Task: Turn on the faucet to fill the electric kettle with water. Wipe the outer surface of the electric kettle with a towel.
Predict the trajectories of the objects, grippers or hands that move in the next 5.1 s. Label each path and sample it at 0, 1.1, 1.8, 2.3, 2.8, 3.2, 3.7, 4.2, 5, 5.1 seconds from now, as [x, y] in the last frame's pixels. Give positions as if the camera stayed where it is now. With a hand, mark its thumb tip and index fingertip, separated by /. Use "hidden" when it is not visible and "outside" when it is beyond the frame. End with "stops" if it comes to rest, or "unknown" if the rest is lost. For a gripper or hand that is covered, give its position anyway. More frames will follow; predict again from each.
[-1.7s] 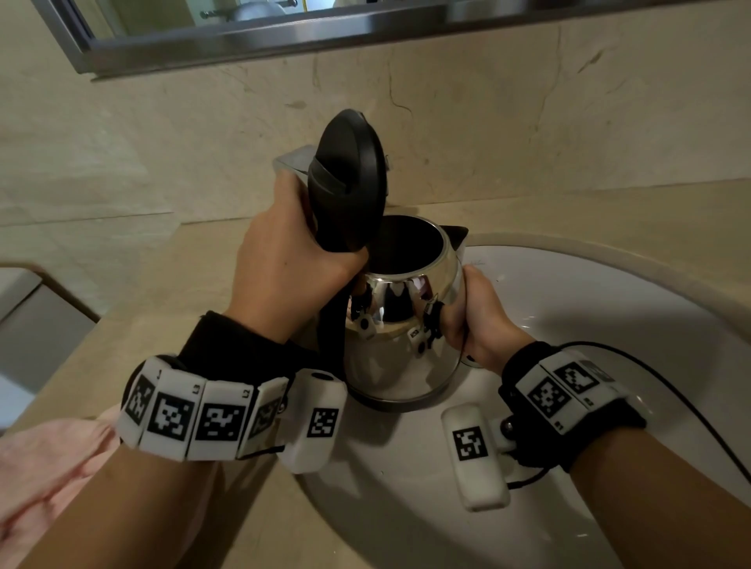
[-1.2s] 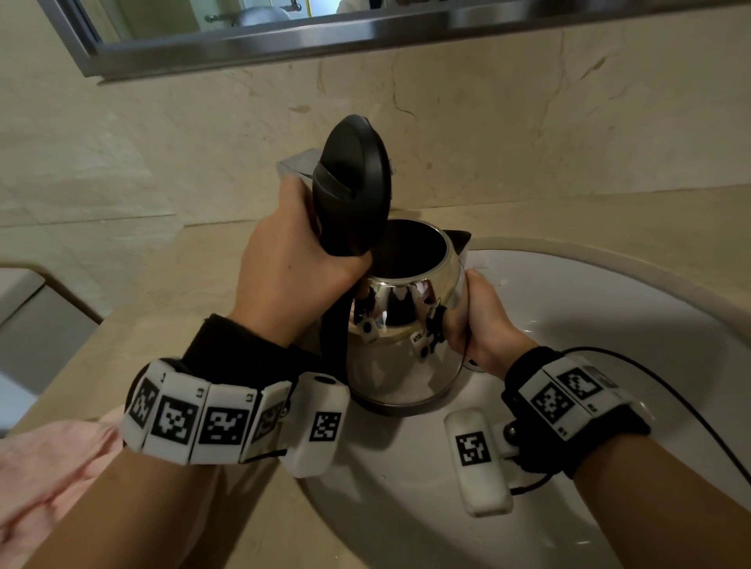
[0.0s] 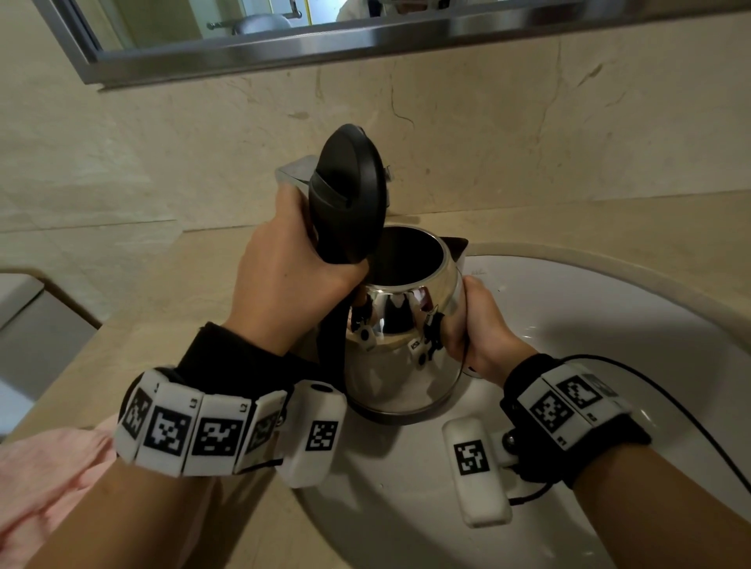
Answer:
steel electric kettle: [397, 327] [397, 329] [397, 329] [399, 329] [400, 330] [400, 334] [441, 360] [485, 315] [641, 316] [722, 344]
chrome faucet lever: [299, 170] [299, 170] [299, 170] [299, 170] [306, 167] [327, 183] stops
left hand: [368, 250]/[325, 214] [364, 253]/[324, 213] [363, 252]/[320, 219] [369, 247]/[322, 214] [368, 249]/[322, 224] [369, 252]/[327, 217] [451, 281]/[396, 229] [518, 192]/[435, 114] unknown
right hand: [458, 281]/[434, 309] [450, 278]/[417, 303] [466, 272]/[445, 283] [412, 171]/[398, 179] [413, 193]/[401, 197] [442, 220]/[429, 226] [484, 334]/[484, 336] [572, 313]/[541, 332] outside outside

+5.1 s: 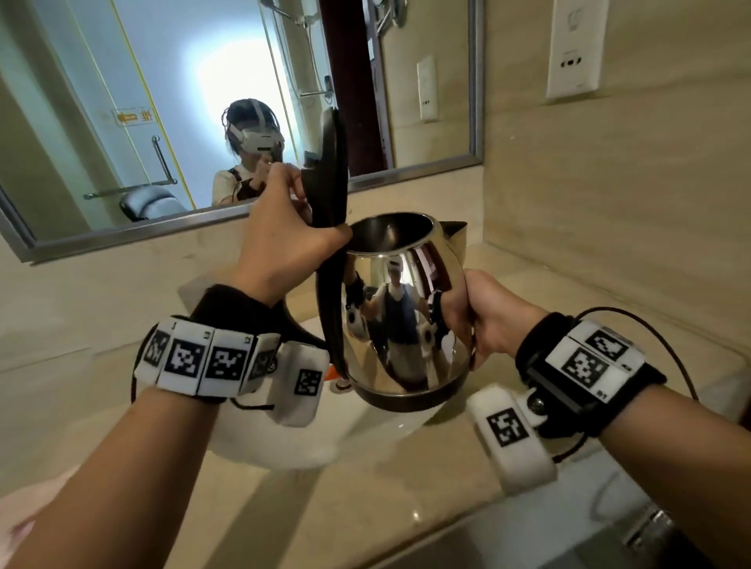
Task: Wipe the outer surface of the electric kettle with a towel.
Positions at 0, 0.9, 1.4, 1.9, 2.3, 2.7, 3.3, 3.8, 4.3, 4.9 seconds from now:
steel electric kettle: [401, 312] [557, 329] [547, 337] [545, 333] [547, 330] [540, 324] stops
pink towel: [23, 510] [23, 510] [23, 510] [23, 510] [23, 510] [23, 510] [92, 540] [102, 532] [207, 434] [558, 400]
left hand: [344, 225]/[315, 194] [554, 248]/[517, 219] [547, 257]/[508, 231] [538, 258]/[545, 227] [498, 298]/[506, 262] [370, 296]/[377, 283] [112, 556]/[90, 493] [118, 547]/[101, 534] [200, 430]/[202, 395] [557, 340]/[555, 302]
right hand: [444, 295]/[437, 303] [629, 295]/[631, 307] [612, 305]/[620, 307] [629, 318]/[614, 318] [628, 326]/[601, 324] [641, 279]/[632, 242] [230, 404]/[195, 428] [248, 445]/[214, 476] [315, 409]/[292, 422] [536, 370]/[575, 298]

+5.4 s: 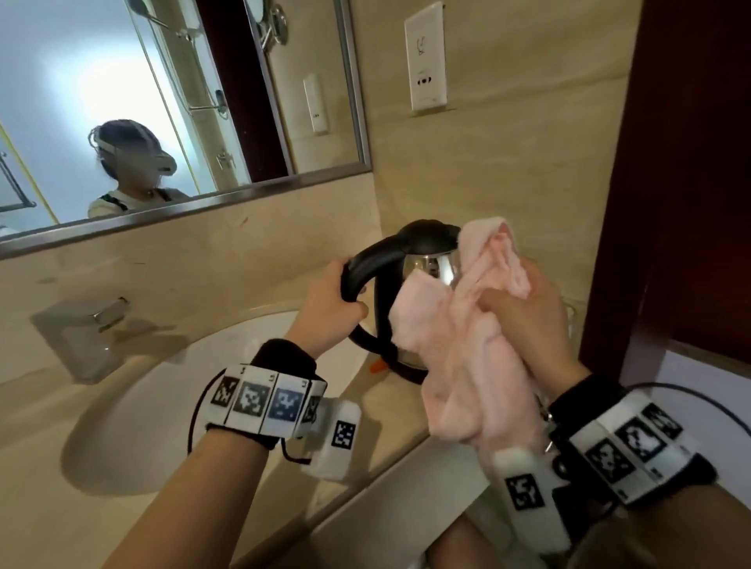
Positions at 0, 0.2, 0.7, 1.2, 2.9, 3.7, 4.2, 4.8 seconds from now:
steel electric kettle: [413, 287] [422, 296] [445, 294] [445, 310] [458, 306] [471, 297] stops
pink towel: [472, 334] [490, 326] [533, 314] [534, 205] [322, 312] [417, 334] [415, 316] [421, 225]
left hand: [360, 305]/[365, 266] [382, 314]/[388, 270] [478, 331]/[446, 254] [401, 266]/[411, 253] [329, 296]/[331, 298] [446, 345]/[425, 324] [414, 315]/[411, 300] [416, 206]/[416, 198]
right hand: [480, 294]/[488, 261] [495, 280]/[505, 259] [523, 277]/[547, 243] [534, 198]/[560, 124] [490, 274]/[504, 203] [511, 287]/[506, 197] [511, 292]/[513, 225] [512, 294]/[509, 241]

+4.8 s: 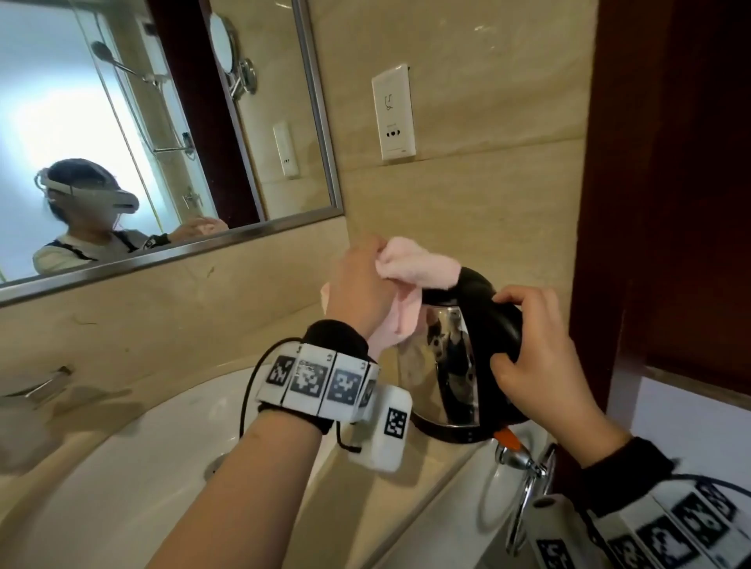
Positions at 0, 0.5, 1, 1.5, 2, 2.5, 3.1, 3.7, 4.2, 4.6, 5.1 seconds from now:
steel electric kettle: [460, 355] [460, 356] [436, 340] [445, 363] [460, 367] [459, 364] [429, 361] [404, 345] [413, 358] [409, 357] [408, 365]
pink towel: [401, 287] [392, 359] [396, 403] [351, 349] [448, 217] [504, 276] [524, 350] [481, 391] [490, 370] [486, 374] [506, 402]
left hand: [394, 263]/[393, 254] [382, 351]/[378, 346] [402, 374]/[395, 383] [325, 291]/[331, 289] [442, 182]/[431, 188] [473, 326]/[411, 281] [395, 342]/[362, 285] [369, 340]/[360, 299] [364, 349]/[364, 292] [366, 338]/[361, 292] [366, 339]/[342, 287]
right hand: [497, 352]/[490, 298] [500, 349]/[489, 295] [436, 350]/[453, 294] [439, 335]/[455, 280] [434, 218]/[457, 178] [510, 298]/[514, 280] [554, 349]/[564, 325] [427, 404]/[418, 359] [469, 324]/[454, 319] [464, 340]/[453, 339] [512, 366]/[500, 363]

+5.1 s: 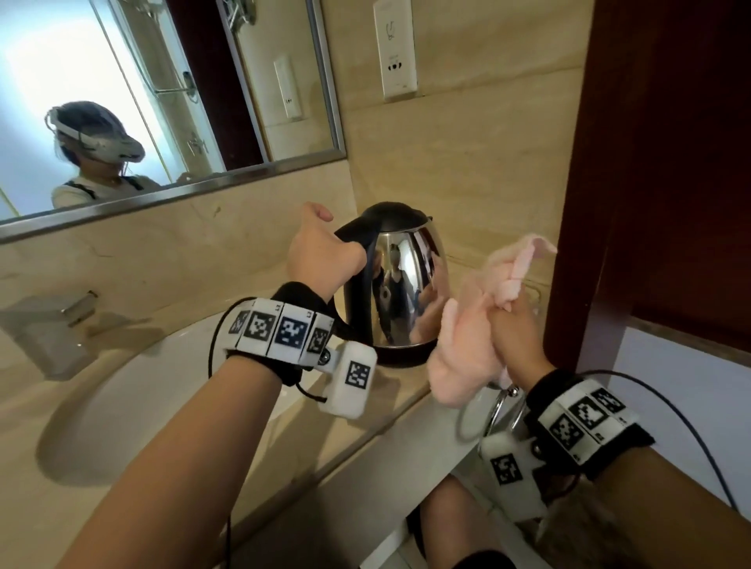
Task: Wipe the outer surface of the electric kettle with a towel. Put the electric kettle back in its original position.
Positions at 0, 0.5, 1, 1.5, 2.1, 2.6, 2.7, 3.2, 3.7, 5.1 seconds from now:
steel electric kettle: [392, 285] [380, 196] [379, 265] [367, 250] [361, 246] [378, 238] [398, 247] [529, 279] [738, 338] outside
pink towel: [481, 323] [389, 338] [373, 392] [377, 365] [449, 277] [403, 288] stops
left hand: [356, 263]/[334, 215] [308, 175]/[271, 118] [314, 231]/[297, 176] [286, 236]/[265, 173] [282, 231]/[255, 167] [300, 229]/[268, 164] [320, 242]/[291, 176] [453, 265]/[422, 198] [652, 314]/[632, 228] outside
right hand: [493, 296]/[483, 294] [407, 328]/[397, 313] [430, 320]/[393, 318] [435, 302]/[413, 299] [467, 259]/[440, 261] [449, 296]/[424, 288] [465, 297]/[431, 283] [611, 318]/[556, 298] outside/[724, 351] outside

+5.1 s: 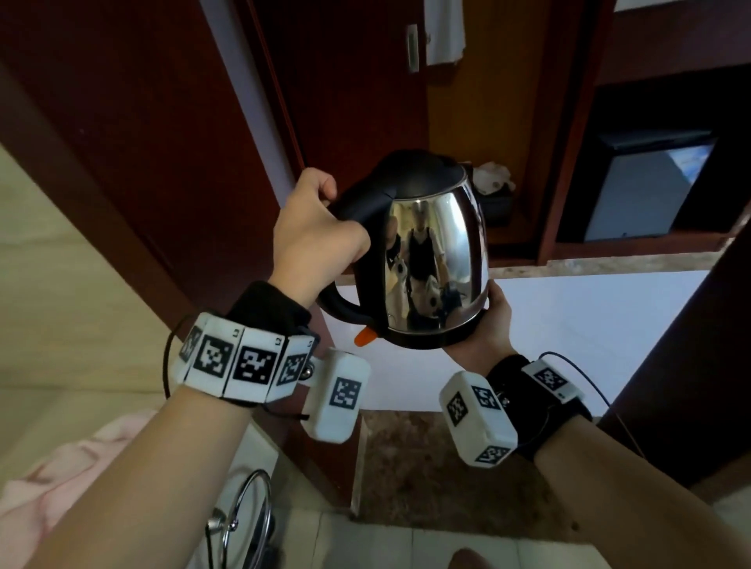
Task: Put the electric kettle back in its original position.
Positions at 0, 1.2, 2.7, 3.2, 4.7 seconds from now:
steel electric kettle: [418, 251] [503, 60] outside outside outside
left hand: [355, 251]/[341, 201] [447, 14]/outside outside outside outside
right hand: [481, 275]/[437, 265] [547, 88]/[507, 106] [565, 27]/[538, 28] [610, 9]/[586, 10] outside

